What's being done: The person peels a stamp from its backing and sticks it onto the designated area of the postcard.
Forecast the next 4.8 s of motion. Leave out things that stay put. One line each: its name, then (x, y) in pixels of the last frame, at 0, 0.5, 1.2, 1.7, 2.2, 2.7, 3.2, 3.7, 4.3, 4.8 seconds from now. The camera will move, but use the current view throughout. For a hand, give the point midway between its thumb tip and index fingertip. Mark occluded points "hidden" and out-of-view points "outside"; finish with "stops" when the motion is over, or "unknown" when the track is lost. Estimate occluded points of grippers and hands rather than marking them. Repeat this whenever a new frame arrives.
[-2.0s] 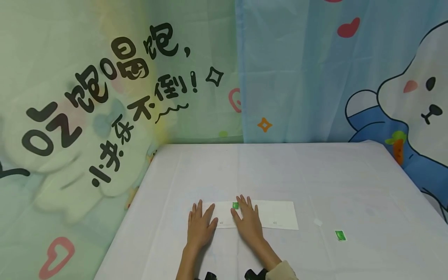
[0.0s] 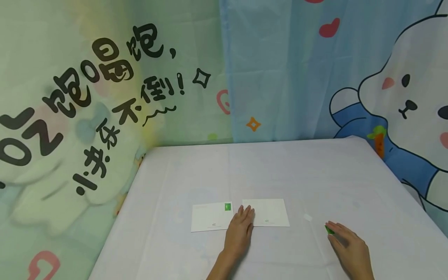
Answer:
green postage stamp: (330, 230) (329, 232) (323, 238) (319, 242) (300, 242) (290, 232) (283, 233) (277, 229) (275, 226) (275, 226)
left hand: (260, 213) (262, 216) (261, 218) (262, 226) (267, 228) (279, 230) (287, 230) (283, 227) (280, 224) (280, 224)
right hand: (332, 225) (332, 228) (330, 231) (323, 235) (307, 233) (297, 223) (289, 218) stops

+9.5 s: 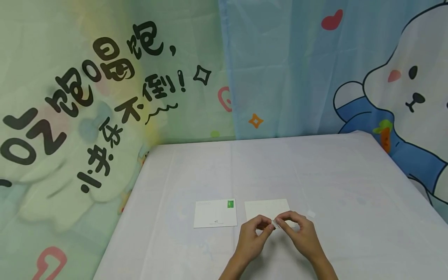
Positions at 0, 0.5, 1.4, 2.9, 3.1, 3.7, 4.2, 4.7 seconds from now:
small white stamp backing paper: (277, 222) (282, 222) (314, 215) (330, 225) stops
right hand: (284, 216) (289, 212) (320, 207) (342, 221) (343, 221) (343, 219) (315, 207) (284, 213)

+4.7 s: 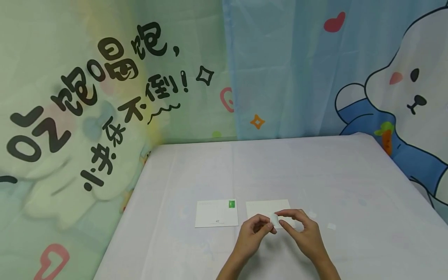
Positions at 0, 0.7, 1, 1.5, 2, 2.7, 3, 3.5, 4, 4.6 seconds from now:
green postage stamp: (274, 221) (275, 222) (275, 222) (271, 223) (271, 225) (274, 220) (280, 208) (289, 199) (285, 203) (284, 205)
left hand: (280, 220) (280, 220) (279, 219) (275, 215) (276, 214) (276, 210) (281, 201) (290, 192) (288, 196) (287, 198)
right hand: (286, 213) (287, 216) (286, 217) (283, 223) (283, 225) (285, 220) (291, 208) (300, 200) (298, 203) (298, 206)

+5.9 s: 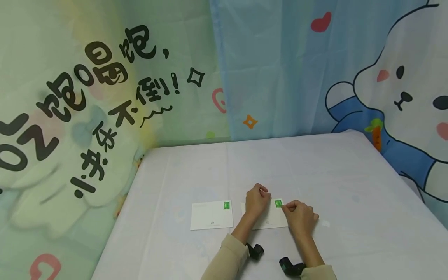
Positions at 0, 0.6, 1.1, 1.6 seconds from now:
left hand: (274, 190) (258, 203) (265, 209) (265, 209)
right hand: (292, 203) (279, 204) (276, 206) (279, 202)

